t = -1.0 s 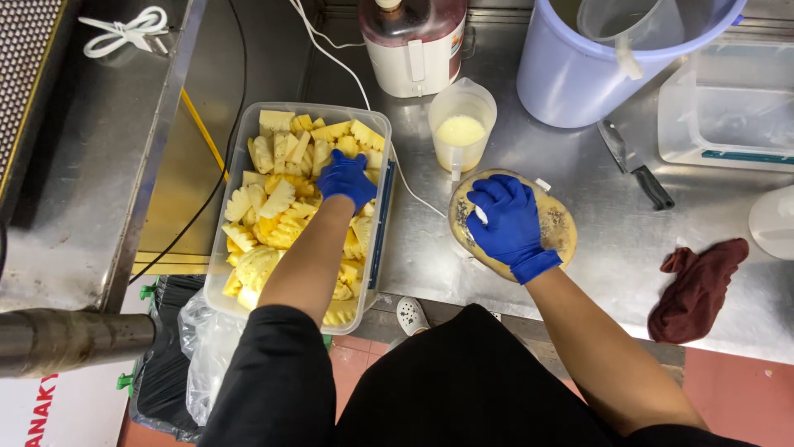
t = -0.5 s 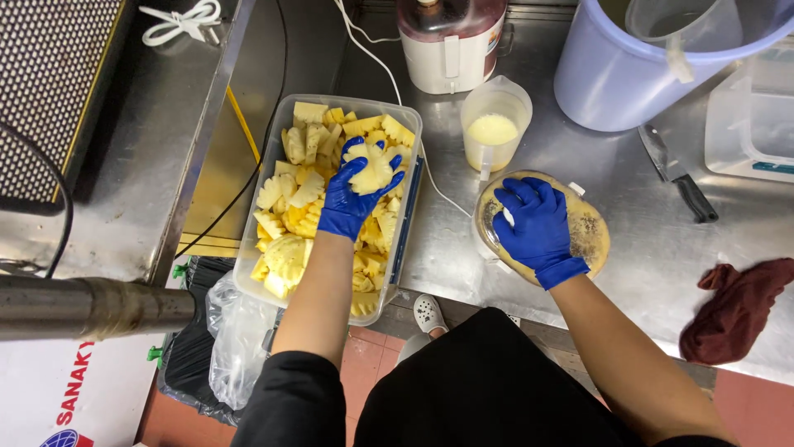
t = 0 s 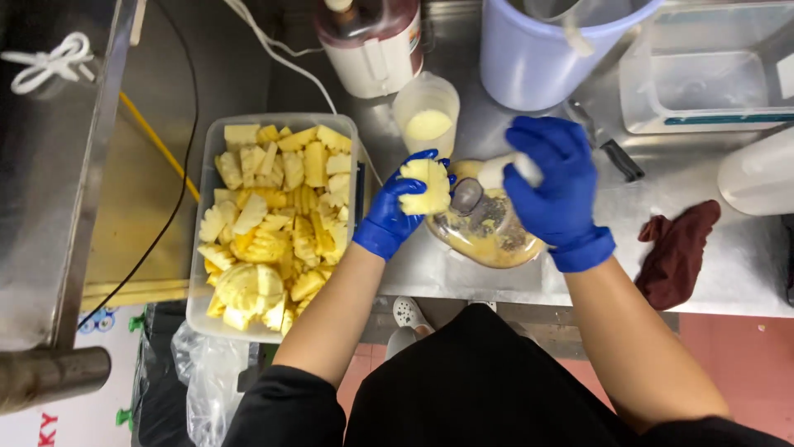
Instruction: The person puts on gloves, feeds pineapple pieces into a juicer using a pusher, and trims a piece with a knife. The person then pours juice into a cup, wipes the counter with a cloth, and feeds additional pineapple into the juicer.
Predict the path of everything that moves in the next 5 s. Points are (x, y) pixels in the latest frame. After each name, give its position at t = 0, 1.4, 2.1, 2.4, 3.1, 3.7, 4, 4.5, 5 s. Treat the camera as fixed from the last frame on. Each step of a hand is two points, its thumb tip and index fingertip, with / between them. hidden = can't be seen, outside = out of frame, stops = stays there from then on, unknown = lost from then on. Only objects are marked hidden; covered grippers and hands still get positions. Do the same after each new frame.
white cylindrical juicer pusher: (509, 170) hidden (486, 161) (492, 180) (442, 218) (449, 209) (490, 181) (509, 190) (528, 177)
pale yellow pineapple chunk: (426, 186) (403, 196) (432, 181) hidden hidden hidden hidden hidden hidden
left hand: (416, 190)/(430, 153) (402, 192)/(397, 184) (436, 187)/(423, 163) (447, 199)/(443, 177) (340, 206)/(332, 187) (326, 213)/(324, 210) (332, 236)/(326, 230) (340, 207)/(331, 185) (473, 198)/(461, 168)
right hand: (509, 177)/(510, 142) (442, 198)/(436, 176) (479, 172)/(478, 136) (494, 171)/(493, 137) (431, 217)/(423, 197) (439, 210)/(431, 189) (495, 173)/(490, 147) (520, 180)/(520, 155) (543, 167)/(547, 141)

